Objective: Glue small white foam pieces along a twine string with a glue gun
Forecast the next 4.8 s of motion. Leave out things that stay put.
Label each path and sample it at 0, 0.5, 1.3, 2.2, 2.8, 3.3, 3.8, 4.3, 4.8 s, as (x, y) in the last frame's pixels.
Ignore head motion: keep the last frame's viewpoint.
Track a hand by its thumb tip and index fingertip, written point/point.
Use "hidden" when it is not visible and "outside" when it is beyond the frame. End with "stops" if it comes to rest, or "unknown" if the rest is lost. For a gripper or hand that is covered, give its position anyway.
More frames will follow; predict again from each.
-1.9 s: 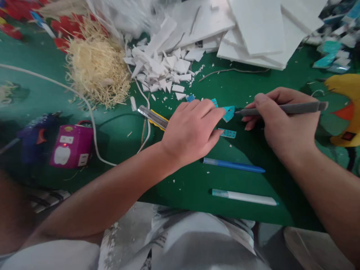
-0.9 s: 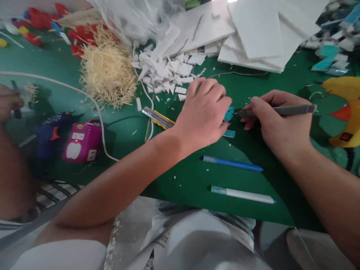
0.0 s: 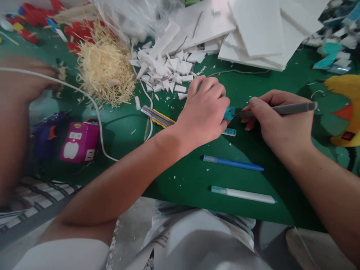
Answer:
gray pen: (277, 110) (276, 110) (287, 108) (299, 130) (294, 123) (291, 126) (263, 129) (242, 160) (237, 159)
pointed teal and white foam piece: (229, 113) (230, 113) (229, 111) (229, 111) (229, 111) (229, 111) (229, 111) (229, 111) (248, 103)
left hand: (221, 117)/(226, 115) (220, 118)/(226, 114) (191, 134)/(192, 139) (214, 128)/(220, 128) (233, 131)/(238, 129) (237, 142)/(237, 146) (217, 131)/(215, 133) (215, 156)/(206, 153) (176, 108)/(178, 100)
right hand: (244, 101)/(246, 113) (244, 102)/(246, 113) (258, 94)/(260, 105) (263, 116)/(254, 126) (261, 113)/(260, 125) (257, 122)/(261, 134) outside/(322, 81) (228, 121)/(223, 96) (244, 109)/(242, 94)

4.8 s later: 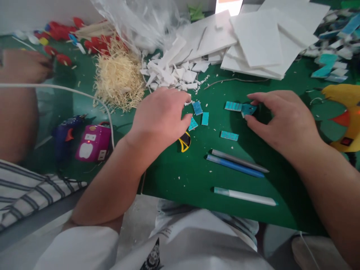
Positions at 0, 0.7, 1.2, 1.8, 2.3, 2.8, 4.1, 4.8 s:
long patterned teal and white foam piece: (229, 136) (229, 136) (230, 133) (224, 135) (226, 140) (227, 126) (216, 134) (215, 136)
notched teal and white foam piece: (192, 124) (200, 132) (206, 136) (206, 135) (206, 136) (206, 136) (202, 133) (202, 138)
left hand: (181, 113)/(183, 106) (193, 135)/(200, 125) (201, 137)/(207, 126) (201, 138)/(204, 127) (202, 138)/(208, 126) (201, 137)/(207, 125) (197, 128)/(196, 123) (200, 125)/(200, 119)
right hand: (245, 114)/(243, 101) (239, 138)/(214, 131) (235, 135)/(213, 126) (226, 136)/(208, 124) (234, 142)/(213, 126) (231, 134)/(230, 100) (221, 139)/(210, 115) (222, 137)/(212, 113)

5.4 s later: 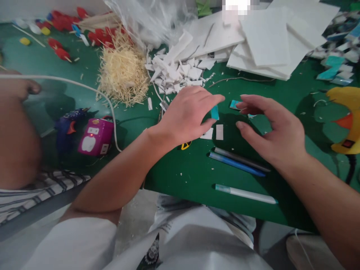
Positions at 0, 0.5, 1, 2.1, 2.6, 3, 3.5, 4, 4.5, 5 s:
narrow teal and white foam piece: (215, 113) (236, 124) (235, 128) (229, 131) (229, 131) (229, 132) (277, 108) (240, 130) stops
blue and white foam piece: hidden hidden hidden (201, 106) (223, 107) (226, 104) (221, 95) (222, 97) (237, 116) (240, 120)
left hand: (210, 118)/(222, 103) (237, 122)/(240, 115) (240, 119)/(240, 117) (196, 112)/(204, 100) (222, 113)/(226, 92) (227, 109)/(228, 100) (225, 94)/(224, 96) (226, 96)/(223, 99) (235, 128)/(240, 107) (239, 131)/(241, 110)
right hand: (238, 123)/(234, 100) (234, 131)/(232, 104) (230, 135)/(228, 116) (230, 135)/(226, 126) (235, 131)/(237, 99) (230, 138)/(225, 126) (283, 105)/(254, 113) (239, 133)/(236, 127) (235, 136)/(241, 102) (235, 134)/(235, 107)

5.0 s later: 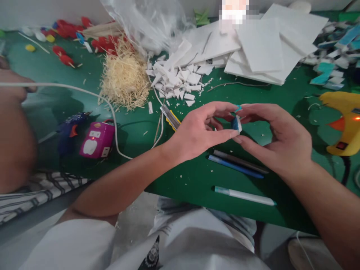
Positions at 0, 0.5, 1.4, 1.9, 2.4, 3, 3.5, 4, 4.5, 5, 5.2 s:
long patterned teal and white foam piece: (218, 135) (218, 135) (218, 135) (219, 135) (215, 133) (214, 129) (214, 133) stops
blue and white foam piece: (237, 124) (229, 128) (225, 134) stops
wide patterned teal and white foam piece: (238, 108) (238, 108) (238, 108) (238, 108) (238, 108) (236, 109) (238, 111) (258, 105) (234, 120) (246, 110) (248, 109)
left hand: (236, 134)/(238, 114) (218, 118)/(223, 101) (199, 134)/(212, 118) (214, 140)/(228, 119) (213, 136)/(224, 119) (217, 130)/(221, 114) (214, 129)/(219, 111) (223, 120)/(230, 102) (229, 127)/(234, 112) (201, 136)/(202, 124) (198, 134)/(199, 129)
right hand: (232, 137)/(231, 112) (235, 134)/(220, 115) (227, 140)/(216, 124) (239, 130)/(231, 115) (236, 137)/(226, 123) (241, 112)/(236, 96) (240, 114)/(234, 99) (258, 108)/(256, 95) (234, 125)/(231, 109) (245, 115)/(245, 102) (245, 115)/(245, 101)

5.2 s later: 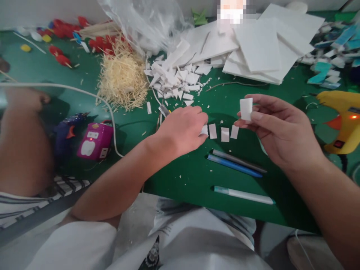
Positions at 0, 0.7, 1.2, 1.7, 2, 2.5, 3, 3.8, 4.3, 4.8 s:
pointed teal and white foam piece: hidden hidden hidden hidden (250, 115) (254, 115) (255, 119) (252, 129) (253, 129) (257, 129)
long patterned teal and white foam piece: (213, 131) (213, 131) (213, 131) hidden hidden hidden hidden (213, 131) (211, 132) (222, 122)
wide patterned teal and white foam piece: (246, 109) (237, 124) (221, 121) (223, 133) (220, 132) (220, 131) (220, 132) (223, 133) stops
left hand: (197, 133)/(198, 129) (233, 131)/(235, 119) (216, 126)/(217, 118) (217, 136)/(217, 129) (215, 137)/(217, 125) (214, 136)/(216, 124) (215, 138)/(218, 123) (211, 134)/(215, 123) (207, 136)/(208, 127) (219, 128)/(218, 120)
right hand: (243, 114)/(243, 100) (238, 128)/(231, 117) (228, 139)/(226, 126) (233, 136)/(227, 127) (249, 123)/(236, 112) (248, 120)/(241, 107) (250, 121)/(241, 106) (249, 131)/(237, 120) (246, 133)/(236, 121) (246, 131)/(237, 120)

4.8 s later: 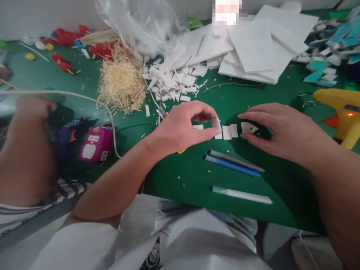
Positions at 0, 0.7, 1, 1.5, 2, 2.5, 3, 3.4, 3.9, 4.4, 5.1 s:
long patterned teal and white foam piece: (216, 124) (232, 128) (233, 130) (210, 122) (209, 133) stops
left hand: (215, 129)/(215, 121) (233, 129)/(231, 126) (244, 138)/(233, 128) (210, 128)/(213, 117) (207, 135)/(206, 129) (212, 136)/(210, 128) (211, 134)/(209, 129) (211, 135)/(208, 129) (210, 132)/(208, 126) (206, 125)/(206, 116) (211, 136)/(214, 125)
right hand: (242, 131)/(234, 121) (240, 129)/(226, 129) (239, 128)/(235, 133) (249, 118)/(241, 114) (228, 137)/(219, 122) (231, 135)/(219, 122) (226, 141)/(219, 136) (224, 138)/(217, 119) (230, 146)/(230, 150) (236, 134)/(235, 141) (262, 107)/(255, 96)

